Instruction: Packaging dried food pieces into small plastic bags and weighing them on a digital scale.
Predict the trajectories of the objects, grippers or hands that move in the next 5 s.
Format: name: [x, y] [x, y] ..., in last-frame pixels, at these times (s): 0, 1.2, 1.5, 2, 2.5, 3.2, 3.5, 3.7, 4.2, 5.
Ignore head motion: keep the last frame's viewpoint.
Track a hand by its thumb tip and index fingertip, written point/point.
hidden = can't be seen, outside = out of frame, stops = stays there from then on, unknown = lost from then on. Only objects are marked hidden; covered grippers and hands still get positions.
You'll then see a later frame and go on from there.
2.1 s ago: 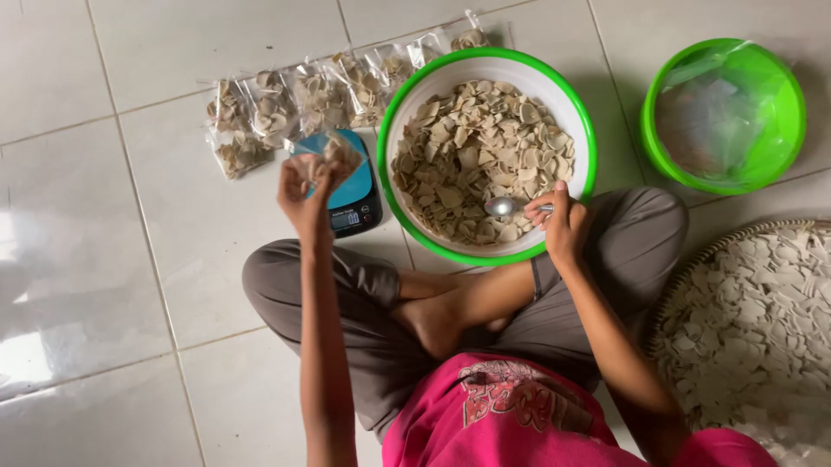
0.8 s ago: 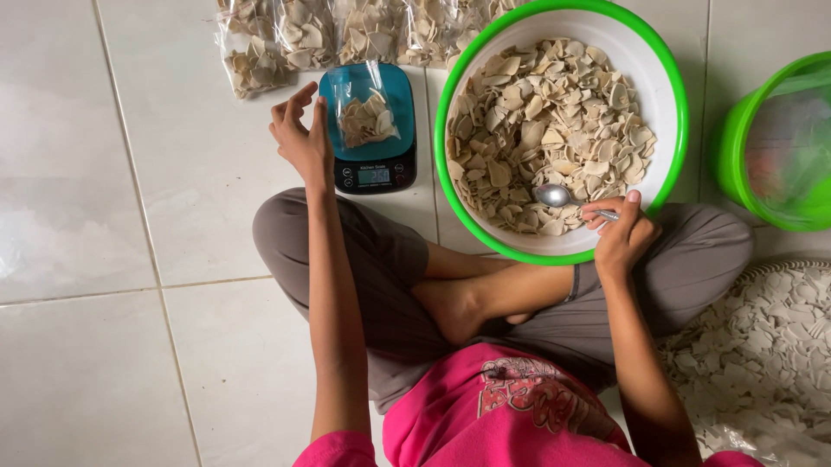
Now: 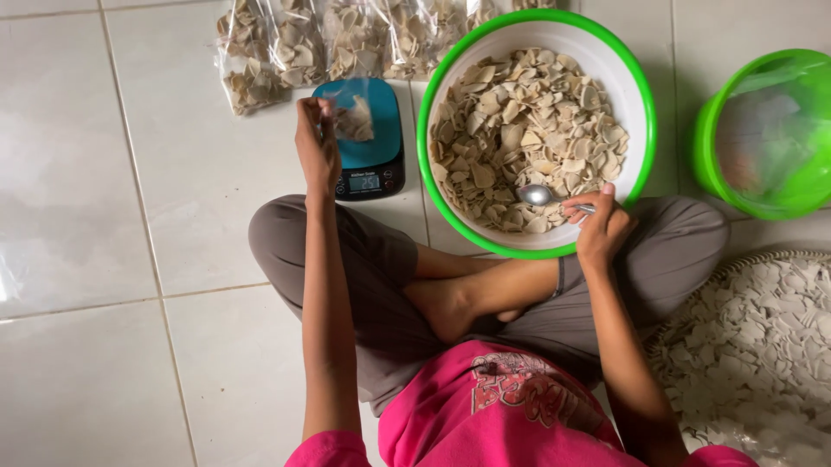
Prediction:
small clear bag of dried pieces: [349, 117] [471, 145] [521, 133] [474, 123] [351, 131] [352, 129] [352, 129] [352, 129] [352, 129] [336, 118]
metal spoon: [556, 200] [559, 175] [657, 117] [628, 118] [550, 204] [540, 206] [539, 207] [541, 207] [544, 204] [483, 198]
left hand: [322, 105]/[325, 103] [443, 136]/[432, 108] [496, 139]/[488, 104] [440, 119]/[458, 99] [320, 122]/[332, 123] [313, 120]/[312, 113] [313, 121]/[314, 115] [313, 121]/[315, 116] [315, 124]/[316, 125] [311, 135]/[312, 130]
right hand: [607, 187]/[564, 203] [598, 144]/[551, 169] [747, 69]/[658, 109] [737, 116]/[648, 121] [594, 192]/[557, 205] [579, 199]/[547, 212] [577, 199]/[546, 213] [577, 200]/[547, 212] [582, 192]/[549, 207] [481, 192]/[473, 198]

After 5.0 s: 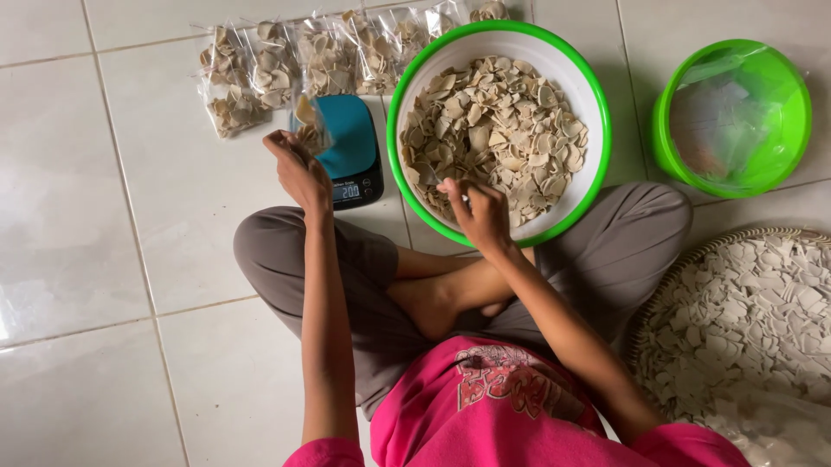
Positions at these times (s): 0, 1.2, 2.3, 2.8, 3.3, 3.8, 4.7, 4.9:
small clear bag of dried pieces: [309, 126] [347, 134] [375, 209] [370, 194] [374, 201] [392, 211] [382, 204] [371, 204]
metal spoon: [451, 189] [453, 193] [478, 201] [475, 212] [465, 211] [469, 195] [470, 186] [476, 180]
left hand: [288, 143]/[289, 139] [312, 154]/[314, 147] [340, 209]/[350, 216] [339, 213]/[355, 212] [350, 216]/[361, 226] [366, 219]/[379, 226] [356, 226]/[366, 232] [342, 228]/[350, 229]
right hand: [447, 183]/[442, 191] [456, 184]/[463, 211] [505, 193]/[484, 209] [497, 197]/[477, 215] [498, 199]/[470, 215] [500, 177]/[474, 200] [502, 154]/[468, 180] [515, 152]/[479, 174]

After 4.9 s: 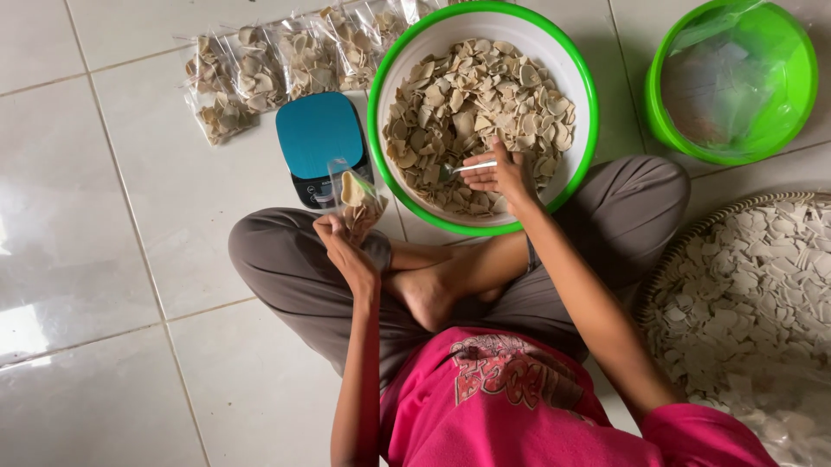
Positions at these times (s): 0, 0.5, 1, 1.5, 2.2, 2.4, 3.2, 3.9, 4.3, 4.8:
small clear bag of dried pieces: [357, 200] [384, 167] [447, 133] [333, 115] [319, 127] stops
metal spoon: [465, 169] [495, 144] [513, 90] [518, 149] [505, 160] [504, 158] [501, 159] [502, 156] [489, 133] [510, 115]
left hand: [329, 226]/[338, 227] [357, 187]/[365, 185] [420, 146]/[424, 124] [305, 118]/[313, 108] [290, 130]/[302, 130] [285, 132]/[293, 130] [281, 125]/[280, 126] [280, 122]/[284, 122] stops
right hand: [501, 136]/[468, 162] [541, 90]/[507, 131] [584, 48]/[516, 90] [573, 133]/[528, 151] [544, 146]/[510, 164] [544, 143]/[510, 162] [543, 143]/[509, 162] [540, 141]/[509, 161] [521, 119]/[495, 135] [544, 100]/[515, 123]

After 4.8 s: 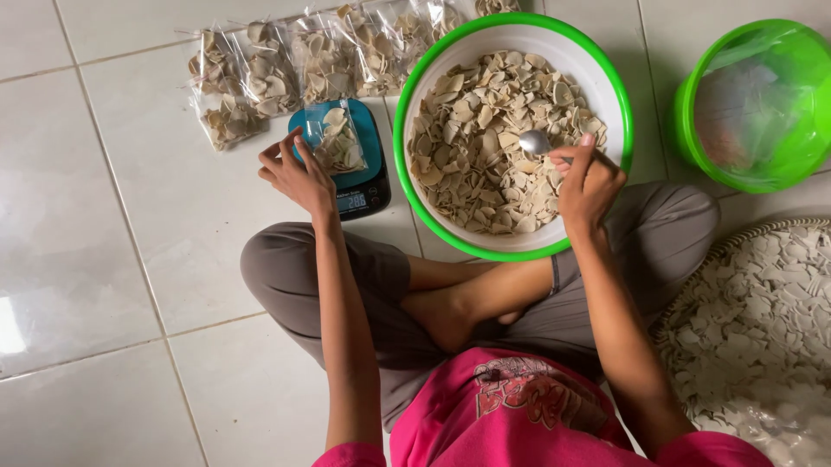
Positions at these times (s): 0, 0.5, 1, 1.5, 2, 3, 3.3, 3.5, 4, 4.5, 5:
small clear bag of dried pieces: [336, 140] [336, 140] [336, 140] [336, 140] [336, 140] [323, 134] [312, 142] [337, 142] [494, 145] [508, 140] [325, 144]
metal spoon: [547, 149] [525, 157] [518, 151] [559, 151] [520, 167] [515, 178] [525, 178] [546, 167] [599, 84] [608, 112] [562, 182]
left hand: [297, 139]/[300, 136] [288, 140]/[296, 135] [286, 140]/[297, 135] [287, 140]/[295, 133] [286, 140]/[295, 132] [293, 139]/[299, 136] [280, 155]/[271, 145] [304, 155]/[293, 145] [457, 165]/[447, 130] [464, 153]/[469, 107] [289, 134]/[306, 114]
right hand: [587, 138]/[550, 157] [556, 132]/[529, 156] [549, 134]/[519, 157] [605, 129]/[562, 158] [565, 135]/[529, 166] [535, 137]/[523, 173] [562, 130]/[535, 169] [599, 99]/[558, 151] outside/[609, 65] [761, 117]/[632, 132] [628, 169]/[573, 182]

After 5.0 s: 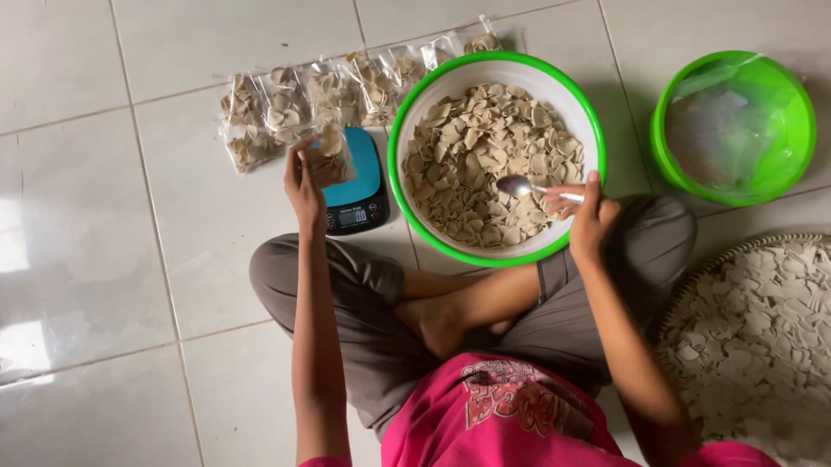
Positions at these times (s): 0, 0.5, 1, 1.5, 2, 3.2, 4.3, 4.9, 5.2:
small clear bag of dried pieces: [328, 156] [338, 160] [332, 156] [336, 158] [348, 163] [527, 36] stops
metal spoon: [538, 189] [526, 196] [522, 194] [524, 196] [536, 199] [585, 167] [576, 196] [486, 212] [595, 201]
empty small clear plastic bag: hidden hidden hidden hidden hidden hidden hidden [752, 83] [741, 119]
left hand: [299, 147]/[314, 132] [316, 160]/[318, 154] [295, 155]/[298, 144] [310, 151]/[299, 147] [333, 158]/[325, 158] [510, 8]/outside [737, 78]/[709, 71] [740, 77]/[747, 65] [754, 78]/[746, 85]
right hand: [594, 175]/[549, 189] [571, 180]/[537, 196] [570, 176]/[535, 197] [572, 179]/[536, 200] [584, 189]/[543, 203] [613, 174]/[576, 189] [588, 176]/[591, 204] [503, 233]/[534, 223] [654, 185]/[599, 186]

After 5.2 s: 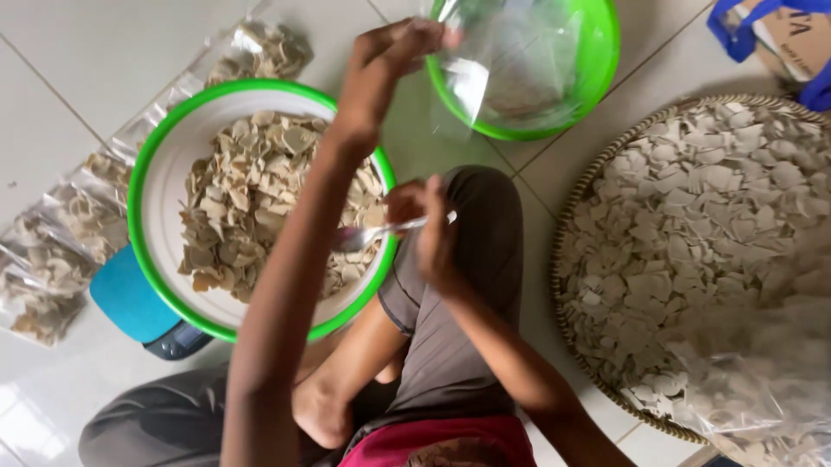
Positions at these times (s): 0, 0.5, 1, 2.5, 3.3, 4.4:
empty small clear plastic bag: [464, 80] [215, 267] [113, 363] outside outside [222, 318]
left hand: [434, 31]/[452, 31] [223, 281]/[244, 273] [142, 372]/[161, 352] outside outside [179, 286]/[213, 297]
right hand: [438, 183]/[388, 206] [497, 161]/[522, 176] [550, 169]/[551, 177] outside outside [257, 363]/[176, 358]

